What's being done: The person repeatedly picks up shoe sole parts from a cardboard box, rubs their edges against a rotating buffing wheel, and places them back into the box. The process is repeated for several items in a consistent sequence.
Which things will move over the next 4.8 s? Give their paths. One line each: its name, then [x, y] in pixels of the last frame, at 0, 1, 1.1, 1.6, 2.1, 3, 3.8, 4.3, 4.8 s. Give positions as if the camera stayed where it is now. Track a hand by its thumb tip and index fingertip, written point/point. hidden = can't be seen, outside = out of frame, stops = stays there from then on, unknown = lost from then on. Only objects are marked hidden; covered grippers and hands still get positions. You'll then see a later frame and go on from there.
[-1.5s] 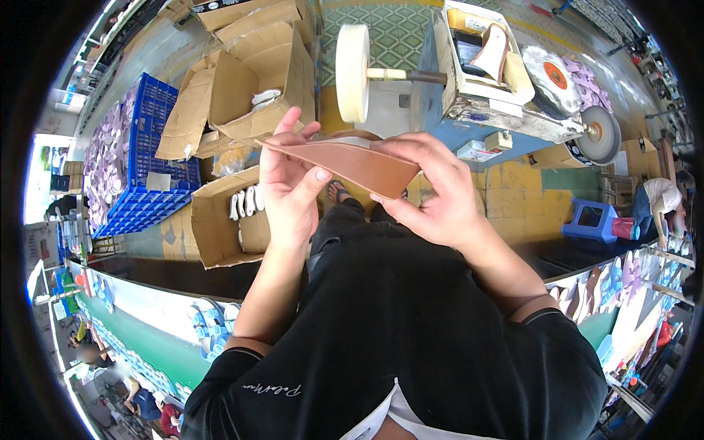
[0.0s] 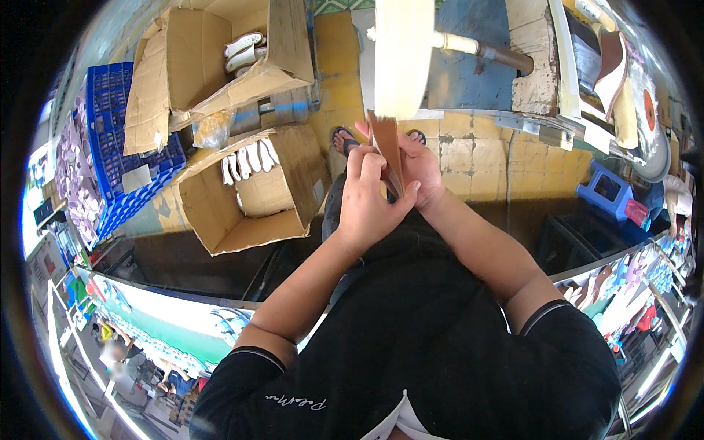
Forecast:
brown and white wedge heel: [386, 148] [388, 147] [390, 149] [397, 188] [412, 226] [385, 154] [387, 154] [388, 158] [419, 240]
left hand: [413, 185]/[388, 163] [406, 186]/[387, 163] [407, 187]/[388, 166] [412, 227]/[397, 222] [395, 265]/[398, 246] [373, 135]/[369, 122] [370, 125]/[374, 119] [373, 145]/[370, 116] [412, 268]/[399, 206]
right hand: [398, 125]/[364, 123] [399, 123]/[367, 118] [402, 124]/[370, 118] [416, 156]/[360, 149] [408, 245]/[395, 197] [381, 141]/[374, 153] [379, 133]/[373, 149] [379, 162]/[374, 151] [406, 267]/[412, 202]

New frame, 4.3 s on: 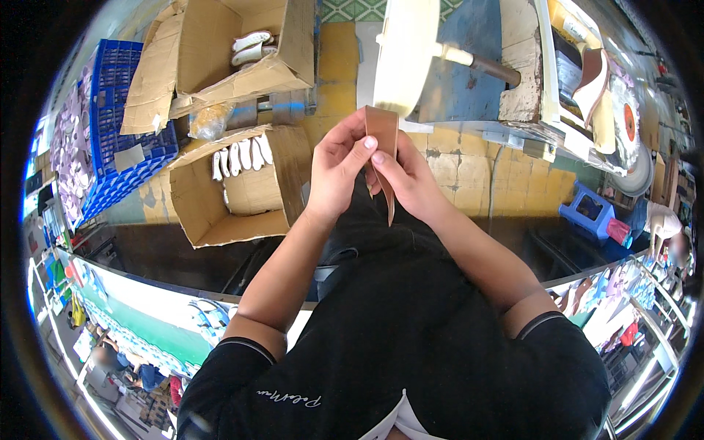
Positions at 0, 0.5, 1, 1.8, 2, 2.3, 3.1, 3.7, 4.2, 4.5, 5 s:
brown and white wedge heel: [383, 152] [411, 215] [435, 285] [448, 277] [453, 287] [446, 307] [415, 280] [386, 217] [404, 212] [404, 213] [420, 239]
brown and white wedge heel: [592, 82] [592, 82] [592, 82] [592, 82] [592, 82] [592, 82] [592, 82] [573, 47] [454, 202] [430, 214] [412, 213]
left hand: [370, 138]/[369, 113] [404, 243]/[397, 175] [431, 308]/[436, 270] [397, 353]/[450, 272] [406, 375]/[462, 295] [468, 345]/[459, 303] [419, 197]/[466, 213] [356, 184]/[405, 178] [383, 188]/[423, 165] [417, 203]/[427, 183] [421, 223]/[424, 190]
right hand: [374, 153]/[370, 145] [396, 245]/[406, 182] [411, 302]/[434, 241] [429, 311]/[440, 241] [426, 318]/[453, 252] [425, 298]/[464, 272] [438, 288]/[426, 275] [553, 55]/[586, 62] [438, 233]/[493, 178] [411, 249]/[449, 189] [419, 242]/[444, 180]

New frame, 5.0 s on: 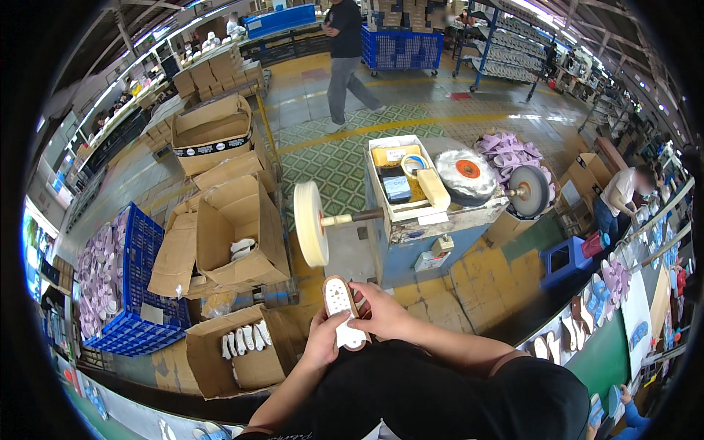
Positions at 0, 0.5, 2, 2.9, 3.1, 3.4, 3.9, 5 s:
brown and white wedge heel: [354, 328] [345, 331] [343, 318] [348, 319] [342, 318] [333, 328] [323, 319] [326, 323]
brown and white wedge heel: [342, 311] [335, 317] [334, 306] [340, 311] [335, 309] [325, 322] [322, 306] [315, 311]
left hand: [345, 312]/[347, 297] [337, 316]/[335, 305] [342, 309]/[336, 293] [344, 332]/[338, 303] [340, 332]/[330, 300] [326, 322]/[318, 307] [304, 304]/[314, 296] [300, 307]/[318, 298]
right hand: [349, 324]/[351, 284] [422, 190]/[419, 189] [379, 251]/[377, 249] [361, 270]/[351, 271] [364, 277]/[361, 280] [365, 293]/[352, 298] [328, 332]/[337, 299] [355, 292]/[349, 292]

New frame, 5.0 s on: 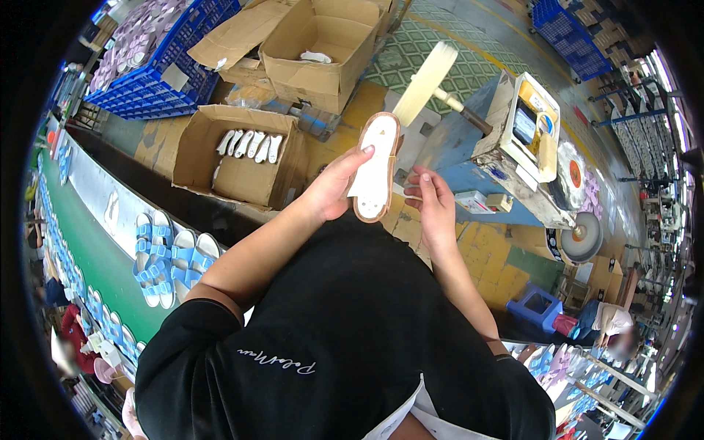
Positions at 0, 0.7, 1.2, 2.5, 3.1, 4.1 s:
brown and white wedge heel: [377, 179] [259, 175] [269, 182] [269, 198] stops
brown and white wedge heel: [375, 159] [252, 164] [265, 177] [261, 188] stops
bundled pair of wedge heels: hidden [277, 179] [277, 179] [288, 186] [281, 200] [281, 200]
left hand: [367, 145]/[385, 150] [256, 169]/[248, 171] [261, 185]/[263, 183] [289, 184]/[289, 185] [301, 185]/[299, 181] [301, 195]/[302, 186]
right hand: [424, 174]/[413, 168] [416, 242]/[418, 239] [383, 222]/[385, 225] [381, 233]/[383, 238] stops

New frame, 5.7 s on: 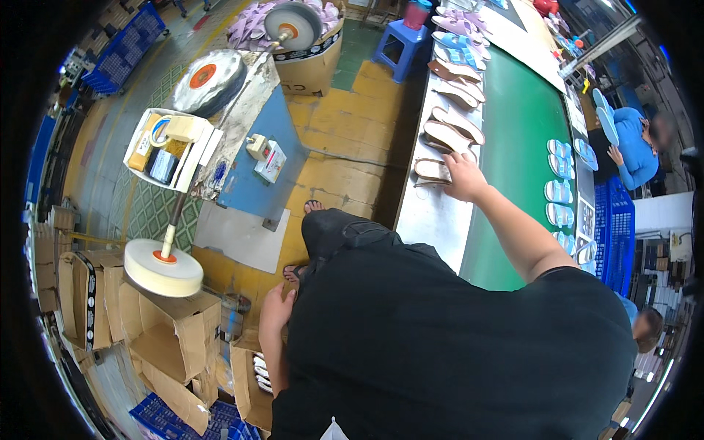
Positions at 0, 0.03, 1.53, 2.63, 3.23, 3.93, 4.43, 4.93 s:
brown and white wedge heel: [436, 170] [435, 170] [244, 305] [231, 317] [238, 334] [238, 334] [237, 339] [237, 340]
left hand: [293, 291]/[283, 284] [292, 291]/[282, 284] [222, 319]/[225, 291] [207, 333]/[221, 299] [211, 357]/[223, 307] [219, 350]/[220, 303] [206, 355]/[220, 304] [210, 355]/[223, 304]
right hand: [450, 183]/[448, 162] [448, 183]/[445, 162] [257, 291]/[224, 264] [279, 343]/[229, 313] [236, 321]/[226, 318] [233, 326]/[230, 323] [230, 324]/[220, 324] [233, 330]/[230, 327]

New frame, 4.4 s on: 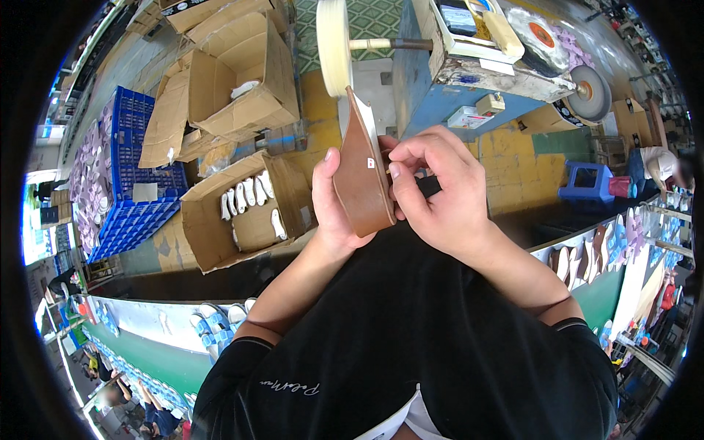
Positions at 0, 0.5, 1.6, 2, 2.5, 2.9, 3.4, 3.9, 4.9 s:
brown and white wedge heel: [362, 176] [366, 179] [355, 171] [362, 174] [360, 171] [366, 177] [367, 186] [370, 182] [385, 191]
small white sticker: [371, 163] [378, 166] [440, 143] [433, 147] [432, 149] [428, 165] [400, 153] hidden hidden
left hand: [319, 144]/[388, 138] [333, 152]/[394, 143] [303, 135]/[399, 158] [305, 132]/[408, 156] [307, 118]/[401, 152] [322, 127]/[408, 169] [338, 139]/[409, 187] [347, 146]/[401, 186] [360, 157]/[406, 183]
right hand: [396, 166]/[399, 155] [388, 171]/[396, 168] [440, 148]/[439, 146] [433, 150]/[432, 147] [433, 153]/[432, 150] [435, 158]/[435, 149] [409, 157]/[414, 136] [396, 151]/[390, 134] [402, 168]/[396, 115]

